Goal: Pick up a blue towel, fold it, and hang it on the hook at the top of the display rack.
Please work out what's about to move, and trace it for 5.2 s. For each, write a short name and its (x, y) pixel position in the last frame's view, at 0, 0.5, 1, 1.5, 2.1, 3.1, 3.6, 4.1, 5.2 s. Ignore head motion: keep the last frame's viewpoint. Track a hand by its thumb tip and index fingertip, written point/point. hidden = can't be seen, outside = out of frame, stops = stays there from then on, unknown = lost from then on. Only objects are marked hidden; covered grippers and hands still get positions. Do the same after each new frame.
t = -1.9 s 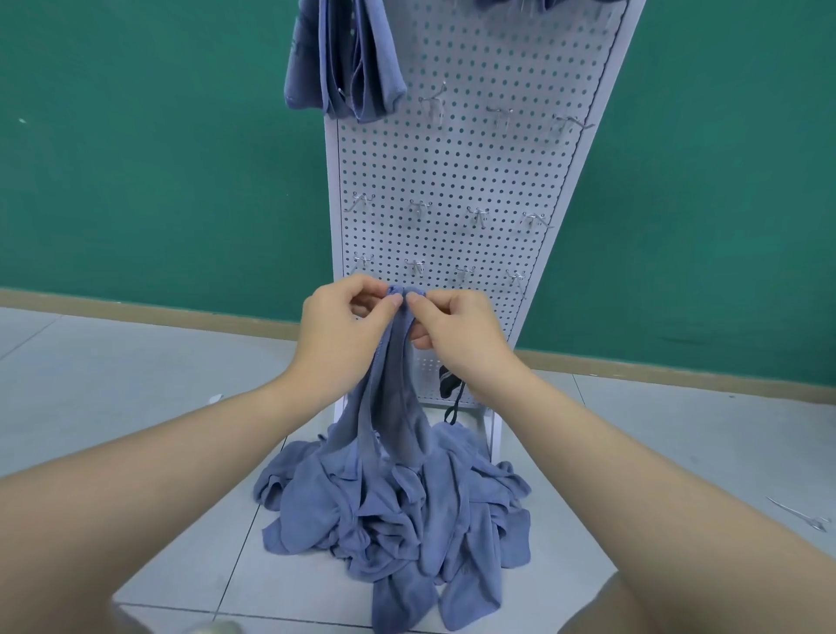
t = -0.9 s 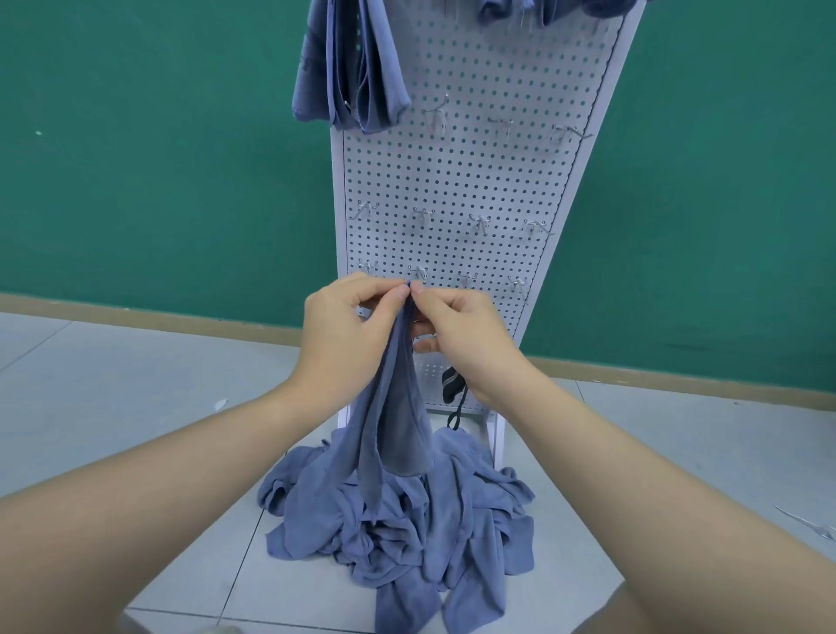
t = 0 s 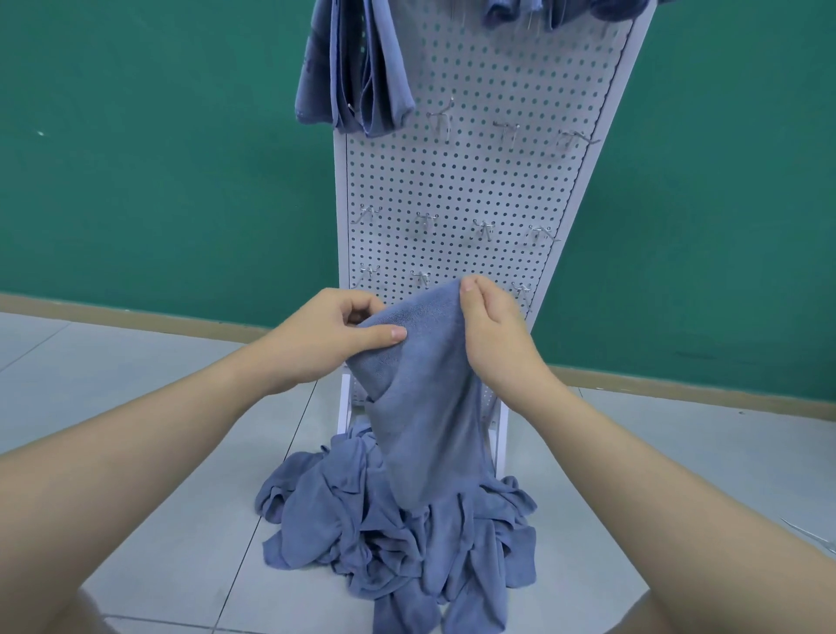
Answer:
blue towel: (425, 392) (437, 374) (474, 359) (429, 375) (390, 375) (411, 385) (423, 373) (424, 369) (430, 361)
left hand: (406, 334)/(385, 341) (394, 296)/(413, 284) (404, 307)/(358, 345) (403, 305)/(429, 313) (380, 296)/(376, 307) (406, 317)/(388, 339) (423, 315)/(426, 326) (404, 304)/(426, 288) (451, 334)/(452, 327)
right hand: (466, 277)/(468, 313) (477, 248)/(475, 290) (497, 230)/(532, 288) (462, 245)/(502, 296) (419, 299)/(413, 318) (418, 308)/(445, 345) (438, 293)/(451, 330) (433, 282)/(440, 327) (447, 269)/(432, 270)

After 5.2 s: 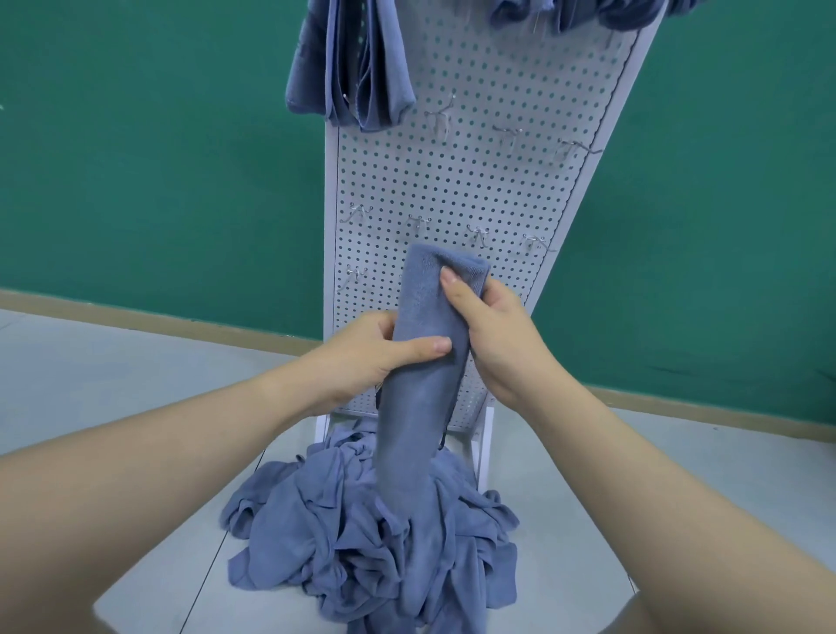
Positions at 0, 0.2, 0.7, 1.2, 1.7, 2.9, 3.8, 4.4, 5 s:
blue towel: (422, 373) (443, 363) (460, 328) (463, 313) (462, 333) (389, 371) (428, 339) (458, 240) outside
left hand: (446, 345)/(446, 337) (472, 346)/(468, 341) (494, 358)/(473, 349) (474, 405)/(470, 388) (442, 431)/(438, 406) (416, 342)/(434, 339) (433, 286)/(435, 264) (463, 252)/(470, 213) (457, 2)/outside
right hand: (444, 274)/(427, 275) (465, 246)/(446, 257) (464, 230)/(443, 239) (485, 202)/(462, 211) (518, 234)/(504, 242) (480, 325)/(495, 297) (464, 319)/(456, 323) (473, 235)/(468, 250) outside/(521, 8)

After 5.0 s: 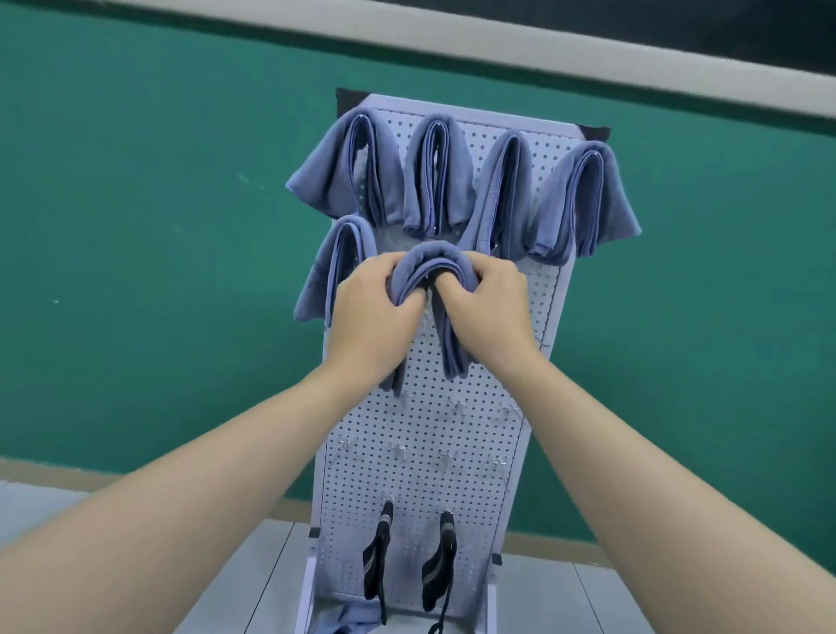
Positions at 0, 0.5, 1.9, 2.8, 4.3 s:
blue towel: (432, 268) (438, 212) (420, 229) (421, 286) (421, 286)
left hand: (416, 286)/(431, 275) (426, 211)/(412, 232) (409, 231)/(429, 219) (390, 350)/(391, 334) (364, 619)/outside
right hand: (447, 276)/(458, 298) (462, 217)/(439, 201) (440, 231)/(444, 247) (442, 348)/(433, 338) outside

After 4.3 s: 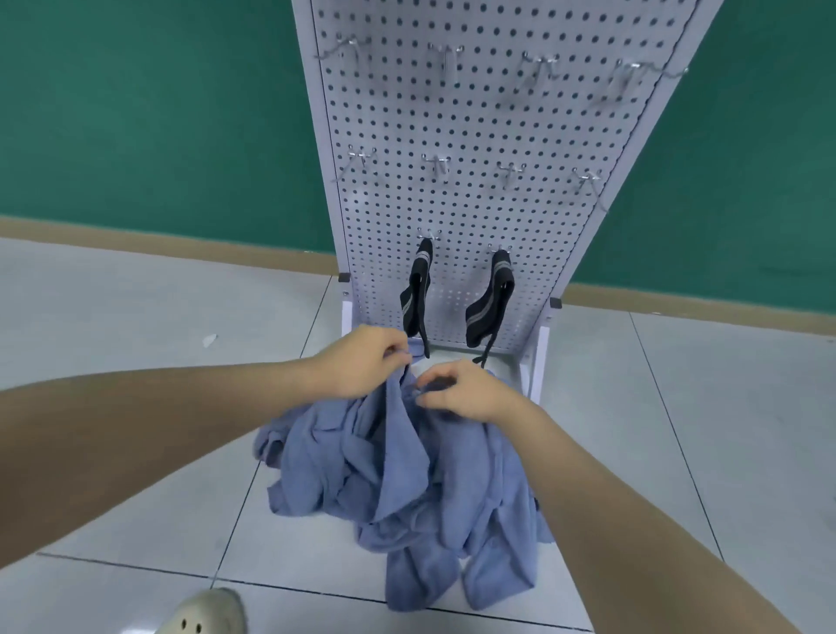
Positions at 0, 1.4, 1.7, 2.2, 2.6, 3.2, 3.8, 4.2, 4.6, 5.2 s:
blue towel: (402, 438) (341, 435) (401, 405) (415, 437) (404, 428) (406, 448) (417, 374) (371, 311) (378, 333) (396, 367)
left hand: (404, 353)/(391, 368) (367, 264)/(344, 310) (348, 363)/(304, 356) (359, 321)/(363, 341) (391, 384)/(360, 370) (432, 441)/(399, 403) (424, 274)/(434, 271) (378, 206)/(388, 200) (382, 209)/(393, 202) (353, 220)/(359, 242)
right hand: (423, 406)/(421, 392) (470, 236)/(459, 272) (500, 263)/(498, 293) (477, 382)/(485, 401) (481, 373)/(487, 388) (467, 383)/(480, 365) (464, 342)/(497, 310) (428, 347)/(499, 398) (415, 306)/(446, 365) (527, 241)/(498, 272)

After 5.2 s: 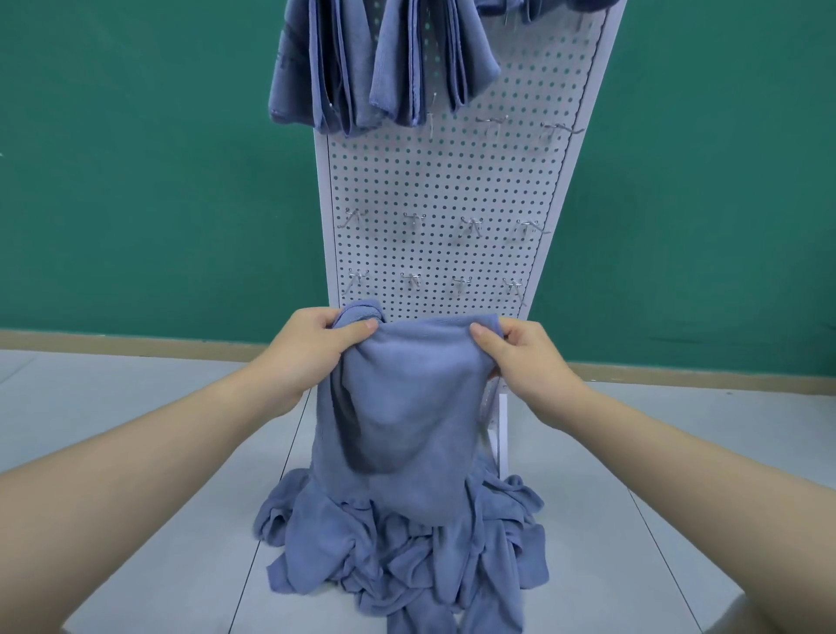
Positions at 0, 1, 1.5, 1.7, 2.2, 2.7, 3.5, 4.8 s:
blue towel: (402, 408) (433, 379) (436, 367) (432, 356) (429, 347) (421, 338) (427, 340) (397, 418)
left hand: (375, 320)/(376, 332) (316, 289)/(336, 314) (343, 310)/(351, 310) (327, 288)/(335, 295) (311, 255)/(320, 267) (311, 270)/(326, 252) (315, 272)/(309, 270) (335, 317)/(327, 328)
right hand: (473, 326)/(459, 345) (549, 299)/(532, 319) (536, 298)/(520, 313) (542, 294)/(524, 303) (551, 268)/(536, 297) (550, 281)/(533, 279) (550, 277)/(540, 275) (460, 355)/(459, 363)

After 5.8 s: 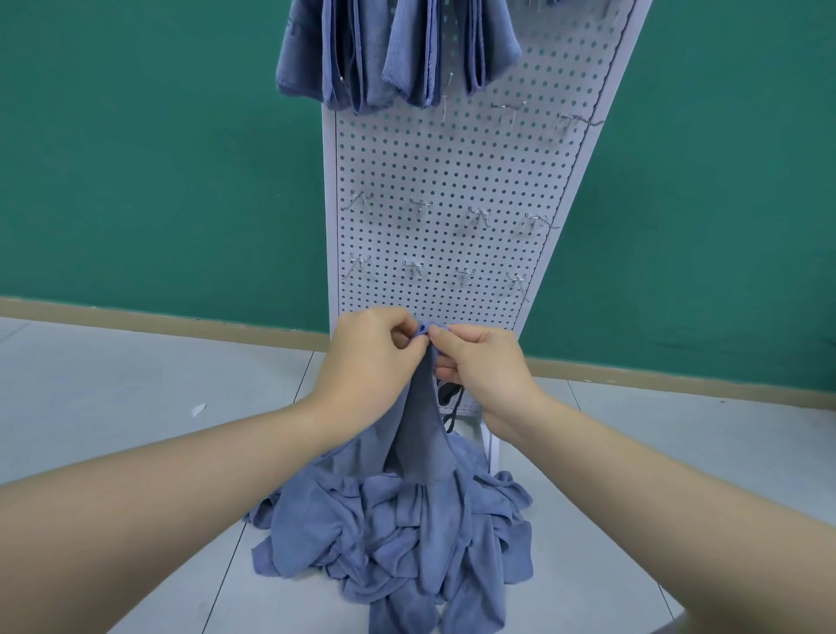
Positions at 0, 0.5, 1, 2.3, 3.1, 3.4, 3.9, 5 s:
blue towel: (408, 425) (413, 405) (417, 406) (438, 395) (442, 360) (413, 368) (412, 380) (437, 360)
left hand: (421, 335)/(419, 349) (413, 329)/(437, 331) (434, 337)/(428, 297) (409, 334)/(430, 322) (439, 297)/(424, 296) (403, 288)/(403, 300) (405, 293)/(367, 307) (422, 296)/(450, 275)
right hand: (432, 331)/(420, 341) (436, 313)/(417, 330) (438, 303)/(441, 346) (499, 309)/(480, 320) (515, 258)/(501, 285) (459, 298)/(449, 303) (432, 290)/(442, 334) (461, 280)/(462, 316)

